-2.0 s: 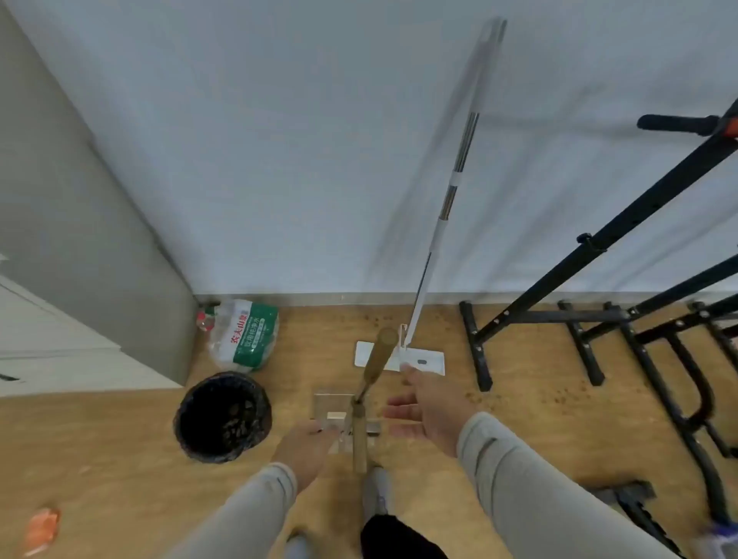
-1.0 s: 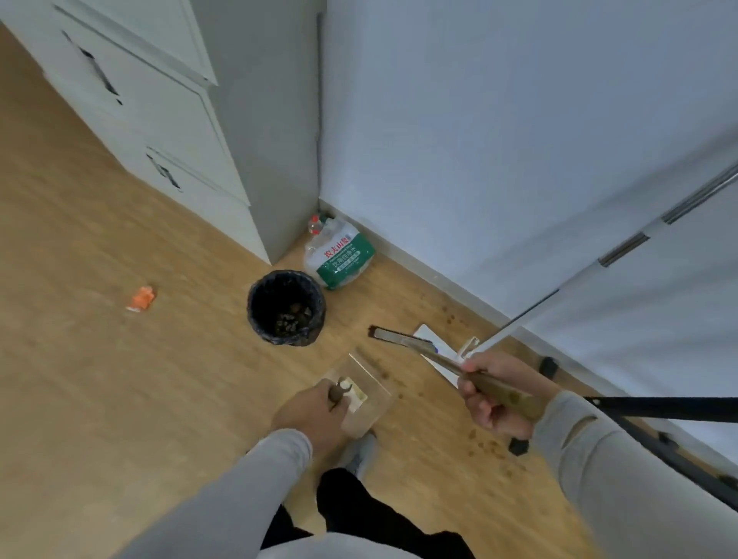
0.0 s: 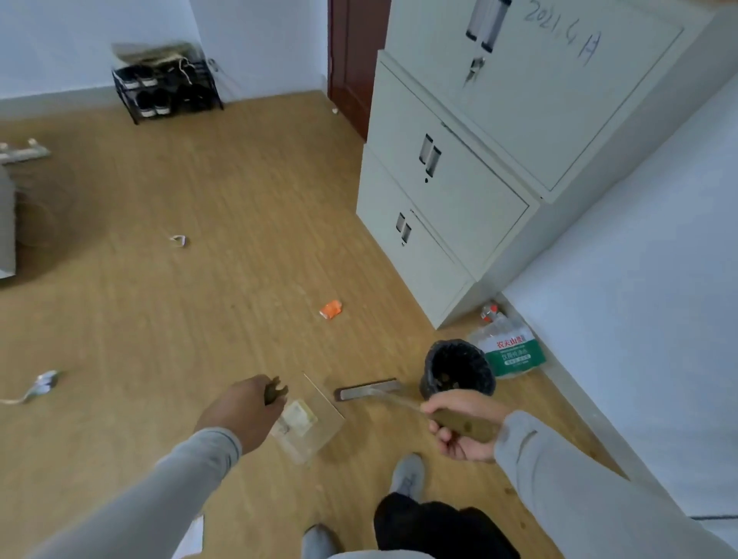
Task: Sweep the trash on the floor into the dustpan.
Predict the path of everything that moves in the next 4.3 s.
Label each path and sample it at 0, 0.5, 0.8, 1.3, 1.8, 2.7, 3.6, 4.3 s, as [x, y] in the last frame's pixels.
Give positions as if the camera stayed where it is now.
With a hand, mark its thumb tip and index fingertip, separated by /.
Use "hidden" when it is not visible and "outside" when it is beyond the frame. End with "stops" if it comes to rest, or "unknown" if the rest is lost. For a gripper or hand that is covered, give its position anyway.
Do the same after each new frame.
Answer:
clear long-handled dustpan: [303, 418] [303, 282] [303, 252] [272, 247] [241, 203] [256, 75] [249, 11] outside
broom with olive handle: [398, 400] [386, 281] [375, 252] [325, 261] [305, 197] [310, 81] [300, 26] [306, 5]
orange wrapper: [331, 309] [331, 309] [331, 309] [284, 240] [247, 205] [262, 79] [253, 14] outside
left hand: [281, 392]/[270, 406] [280, 281]/[273, 290] [287, 252]/[280, 258] [264, 249]/[258, 255] [226, 202]/[222, 209] [234, 67]/[229, 73] [233, 5]/[231, 11] outside
right hand: [422, 415]/[428, 423] [408, 306]/[402, 308] [396, 270]/[389, 273] [344, 266]/[341, 278] [327, 206]/[321, 209] [322, 87]/[319, 89] [305, 27]/[302, 31] [310, 5]/[307, 7]

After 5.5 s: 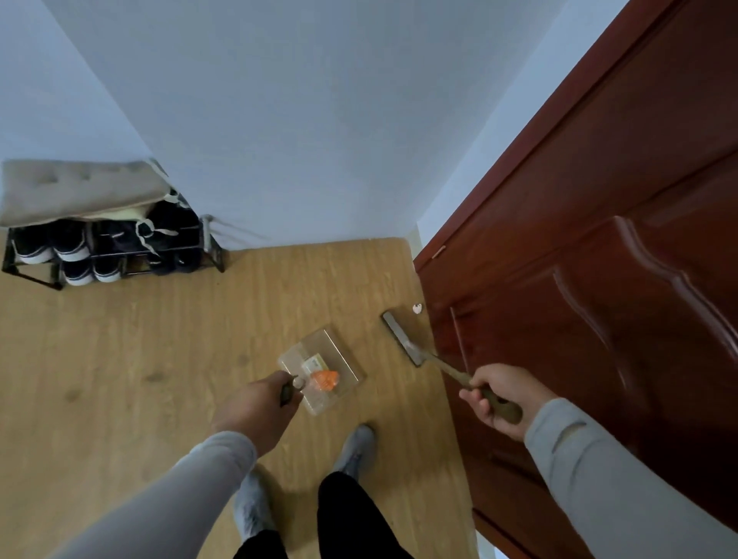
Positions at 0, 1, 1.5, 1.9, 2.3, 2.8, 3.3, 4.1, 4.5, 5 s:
clear long-handled dustpan: [319, 369] [318, 369] [316, 377] [316, 385] [249, 433] outside [39, 552] [54, 518] [43, 523] [43, 527]
broom with olive handle: [438, 362] [430, 339] [417, 377] [397, 397] [355, 386] [203, 474] [176, 461] [194, 475] [179, 477] [139, 517]
orange wrapper: [325, 379] [324, 379] [322, 388] [321, 396] [264, 436] outside outside [60, 529] [48, 534] [46, 536]
tiny white scrap: [417, 308] [383, 323] hidden hidden hidden hidden hidden hidden hidden hidden
left hand: [301, 388]/[293, 384] [309, 381]/[298, 384] [307, 386]/[294, 388] [291, 394]/[289, 394] [190, 470]/[186, 454] outside outside [9, 525]/[14, 524] stops
right hand: [474, 389]/[465, 386] [453, 369]/[446, 367] [464, 420]/[453, 416] [457, 442]/[445, 439] [397, 409]/[393, 417] [252, 508]/[245, 518] [223, 521]/[229, 497] [213, 538]/[225, 524] [235, 531]/[241, 497] outside/[199, 536]

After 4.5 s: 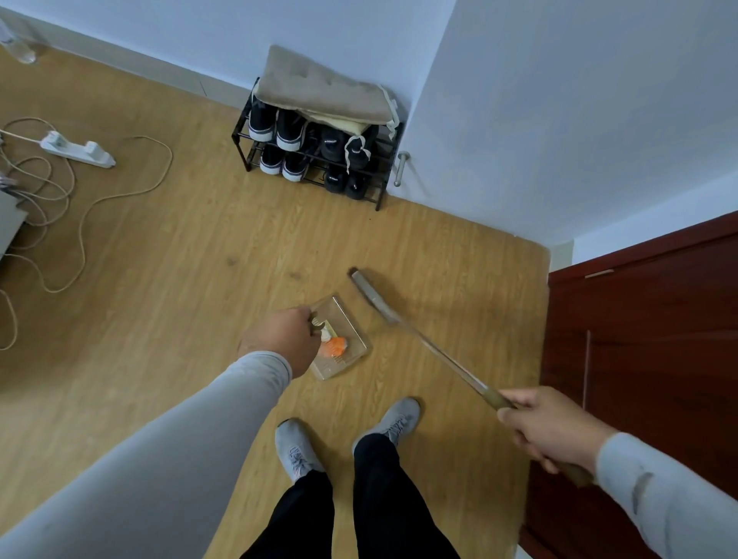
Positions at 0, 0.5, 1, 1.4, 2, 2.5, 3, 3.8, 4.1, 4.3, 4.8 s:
clear long-handled dustpan: [332, 337] [331, 340] [325, 348] [282, 366] [214, 323] [204, 286] [152, 285] [160, 280] [157, 280] stops
broom with olive handle: [438, 353] [404, 368] [396, 384] [420, 358] [322, 258] [335, 261] [298, 264] [290, 300] [229, 327] [255, 306] [242, 317]
orange wrapper: [333, 347] [332, 348] [328, 351] [287, 378] [223, 334] [212, 298] [155, 297] [160, 291] [158, 290] [152, 291] [152, 290]
left hand: [312, 323]/[308, 326] [312, 324]/[307, 328] [309, 326]/[306, 330] [249, 368]/[243, 374] [167, 337]/[163, 339] [144, 290]/[142, 288] [112, 278]/[112, 278] [132, 268]/[134, 271] [129, 266]/[129, 269] stops
right hand: [504, 415]/[491, 393] [464, 421]/[452, 406] [446, 436]/[437, 426] [474, 421]/[473, 393] [365, 303]/[364, 293] [410, 296]/[390, 291] [326, 323]/[319, 317] [293, 361]/[297, 351] [249, 394]/[258, 376] [290, 381]/[300, 355] [286, 386]/[300, 360]

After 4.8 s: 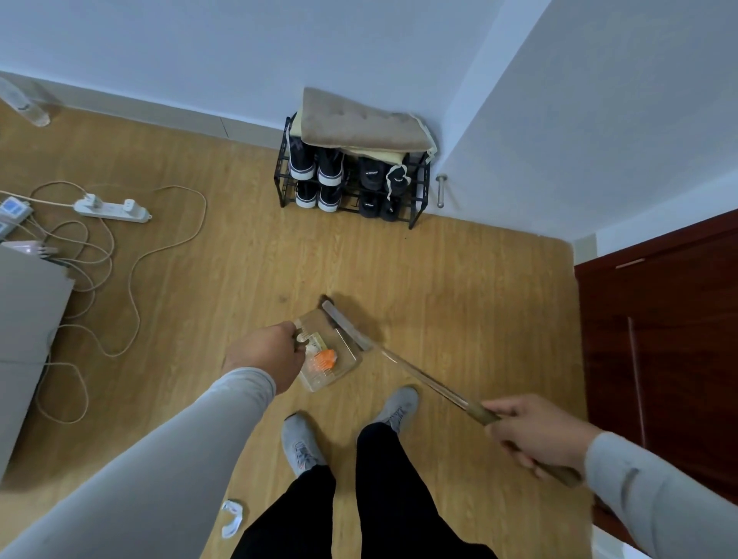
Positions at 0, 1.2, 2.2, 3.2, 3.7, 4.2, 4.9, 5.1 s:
clear long-handled dustpan: [322, 348] [232, 377] [207, 356] [151, 414] [136, 420] [129, 416] [176, 403] [196, 392]
broom with olive handle: [415, 372] [357, 323] [297, 298] [244, 331] [236, 351] [208, 353] [337, 325] [337, 369]
orange wrapper: [324, 360] [241, 386] [215, 363] [162, 421] [147, 427] [137, 422] [177, 417] [196, 406]
left hand: [299, 340]/[294, 344] [185, 383]/[181, 386] [163, 352]/[158, 358] [99, 438]/[97, 444] [87, 441]/[87, 444] [86, 438]/[86, 437] [147, 412]/[141, 416] [171, 401]/[165, 404]
right hand: [496, 434]/[480, 404] [400, 371]/[400, 341] [336, 345]/[335, 328] [295, 373]/[298, 365] [310, 372]/[308, 346] [262, 386]/[270, 383] [369, 375]/[371, 365] [362, 423]/[362, 418]

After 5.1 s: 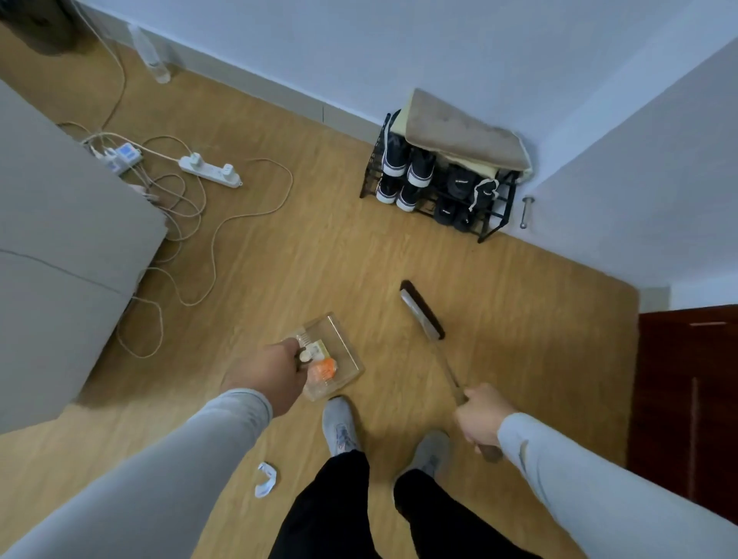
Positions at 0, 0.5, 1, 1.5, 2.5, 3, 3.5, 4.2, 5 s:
clear long-handled dustpan: [324, 356] [335, 382] outside outside outside outside outside outside outside
broom with olive handle: [444, 364] [426, 398] [496, 520] outside outside outside outside outside outside
orange wrapper: [323, 369] [333, 396] outside outside outside outside outside outside outside
curled white paper strip: [266, 479] [266, 479] [266, 479] [266, 479] [266, 479] outside outside outside outside
left hand: [303, 359]/[297, 361] [302, 384]/[294, 384] outside outside outside outside outside outside outside
right hand: [469, 421]/[460, 416] [495, 468]/[480, 452] outside outside outside outside outside outside outside

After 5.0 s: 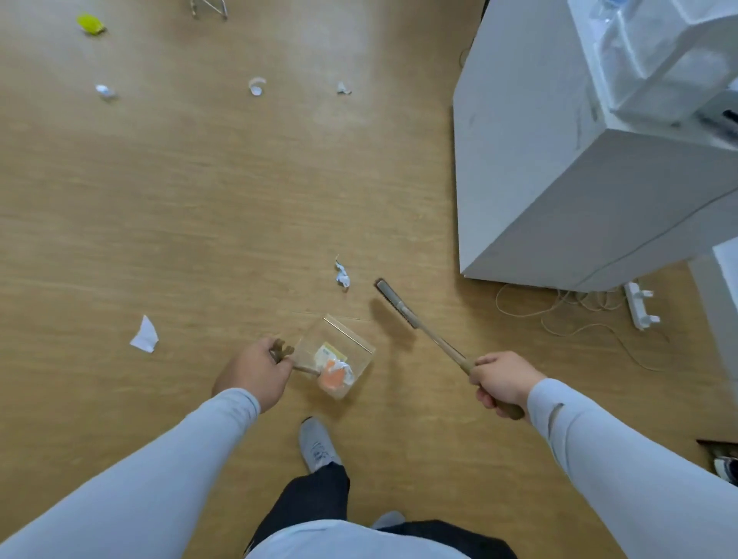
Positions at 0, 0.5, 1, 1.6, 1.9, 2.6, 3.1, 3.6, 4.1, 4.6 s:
clear long-handled dustpan: [333, 357] [315, 298] [341, 263] [335, 265] [333, 267] [248, 309] [97, 416] [12, 400] outside outside
broom with olive handle: [441, 342] [405, 254] [394, 197] [383, 216] [380, 230] [283, 229] [161, 276] [77, 267] [17, 272] outside
orange wrapper: [332, 376] [317, 314] [348, 272] [342, 276] [341, 277] [263, 319] [125, 427] [41, 407] outside outside
curled white paper strip: [345, 371] [329, 308] [355, 266] [351, 270] [350, 271] [271, 307] [134, 409] [51, 390] hidden hidden
twisted crumpled white paper: [341, 275] [341, 275] [341, 275] [348, 262] [346, 264] [261, 300] [117, 402] [33, 386] outside outside
flat white paper piece: [145, 335] [145, 335] [145, 335] [145, 335] [145, 335] [145, 335] [145, 335] [145, 335] [145, 335] outside
left hand: [290, 353]/[286, 350] [284, 301]/[279, 301] [323, 268]/[315, 274] [329, 273]/[324, 282] [330, 273]/[326, 282] [213, 351]/[212, 358] [53, 473]/[47, 479] outside outside outside
right hand: [479, 383]/[469, 379] [439, 273]/[432, 272] [430, 205]/[425, 208] [440, 202]/[430, 206] [423, 220]/[420, 228] [342, 207]/[340, 216] [211, 255]/[220, 262] [124, 248]/[132, 253] [65, 260]/[68, 265] [55, 317]/[59, 326]

